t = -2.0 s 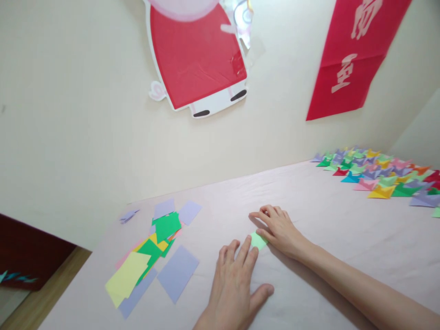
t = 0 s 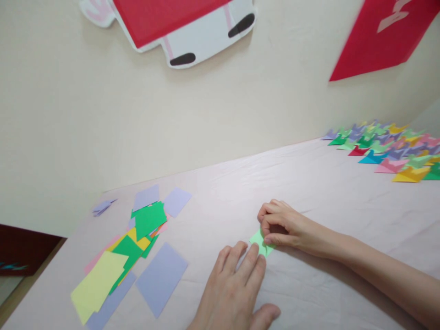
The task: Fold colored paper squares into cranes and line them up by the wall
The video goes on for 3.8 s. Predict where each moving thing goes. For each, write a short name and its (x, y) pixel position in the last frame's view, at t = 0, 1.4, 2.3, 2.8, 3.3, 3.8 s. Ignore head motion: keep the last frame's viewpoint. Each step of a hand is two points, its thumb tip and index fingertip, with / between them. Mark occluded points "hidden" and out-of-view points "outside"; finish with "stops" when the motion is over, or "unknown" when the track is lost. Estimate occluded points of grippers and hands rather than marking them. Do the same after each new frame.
left hand: (278, 313)/(264, 261) (283, 312)/(267, 256) (282, 308)/(269, 255) (281, 308)/(267, 263) (280, 312)/(268, 261) (257, 267)/(264, 245)
right hand: (261, 239)/(268, 242) (259, 235)/(267, 239) (271, 243)/(261, 234) (274, 232)/(259, 229) (276, 234)/(259, 228) (274, 239)/(267, 244)

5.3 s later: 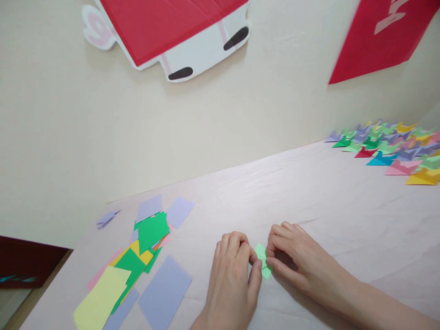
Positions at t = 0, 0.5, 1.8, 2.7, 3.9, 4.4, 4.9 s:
left hand: (256, 262)/(260, 269) (252, 261)/(258, 267) (254, 268)/(260, 259) (252, 271)/(259, 259) (247, 259)/(256, 252) (277, 297)/(271, 269) (266, 290)/(271, 280)
right hand: (270, 255)/(274, 265) (270, 252)/(273, 261) (270, 260)/(266, 261) (279, 257)/(265, 260) (279, 257)/(278, 269) (280, 258)/(279, 267) (273, 254)/(277, 262)

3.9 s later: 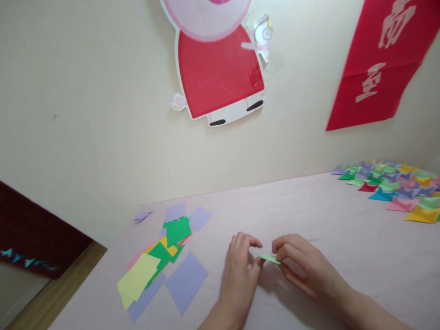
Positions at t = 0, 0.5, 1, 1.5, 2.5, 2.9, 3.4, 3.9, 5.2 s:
left hand: (254, 260)/(262, 254) (278, 297)/(273, 274) (268, 285)/(273, 280) (269, 284)/(275, 276) (272, 286)/(277, 276) (269, 287)/(276, 275) (270, 291)/(274, 282) (267, 290)/(274, 288) (265, 284)/(263, 271)
right hand: (279, 258)/(278, 267) (281, 265)/(280, 272) (276, 262)/(279, 268) (276, 261)/(279, 267) (276, 259)/(278, 266) (280, 260)/(276, 260) (289, 263)/(275, 256) (285, 258)/(278, 257) (278, 265)/(272, 268)

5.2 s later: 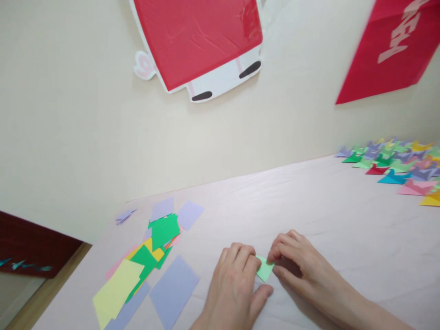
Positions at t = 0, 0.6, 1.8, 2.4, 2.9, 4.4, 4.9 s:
light green folded paper: (265, 269) (262, 263) (261, 262) (262, 262) (260, 264) (258, 264) (263, 250)
left hand: (266, 289)/(264, 274) (254, 265)/(259, 275) (250, 264)/(255, 268) (250, 265)/(257, 267) (253, 272)/(257, 264) (248, 273)/(259, 259) (258, 239)/(258, 248)
right hand: (280, 266)/(273, 271) (272, 262)/(275, 272) (271, 258)/(273, 265) (272, 257)/(267, 263) (269, 264)/(265, 262) (275, 263)/(265, 265) (267, 247)/(268, 255)

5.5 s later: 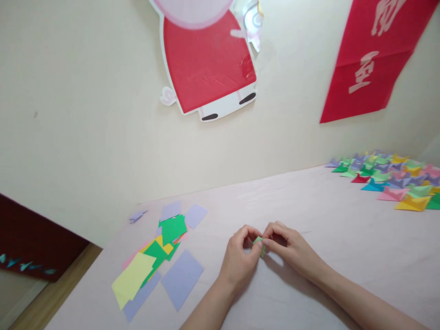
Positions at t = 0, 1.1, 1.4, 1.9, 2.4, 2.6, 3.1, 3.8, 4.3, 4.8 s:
left hand: (261, 243)/(262, 241) (259, 240)/(259, 245) (254, 240)/(256, 238) (253, 250)/(268, 248) (256, 255)/(265, 250) (258, 251)/(264, 251) (262, 242)/(265, 246) (262, 239)/(263, 241) stops
right hand: (262, 239)/(267, 249) (266, 238)/(273, 244) (266, 237)/(272, 245) (271, 246)/(266, 251) (270, 244)/(271, 252) (271, 244)/(271, 252) (274, 236)/(271, 242) (267, 235)/(270, 241) (267, 233)/(268, 239) (269, 237)/(268, 237)

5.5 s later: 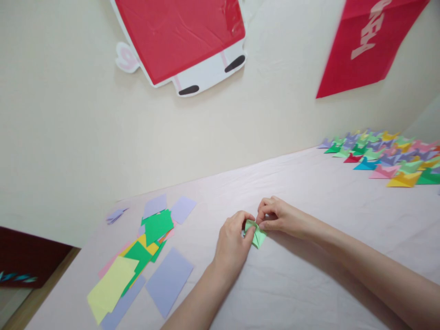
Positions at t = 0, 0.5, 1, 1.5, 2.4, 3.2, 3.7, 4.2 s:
left hand: (250, 228)/(254, 225) (249, 222)/(253, 221) (246, 219)/(249, 223) (252, 220)/(252, 223) (248, 231)/(248, 218) (249, 235)/(248, 222) (250, 236)/(250, 225) (254, 254)/(259, 237)
right hand: (261, 225)/(260, 228) (257, 225)/(258, 227) (250, 223)/(254, 225) (249, 220)/(256, 226) (260, 223)/(263, 227) (260, 224)/(252, 226) (264, 227)/(256, 231) (264, 224)/(254, 226)

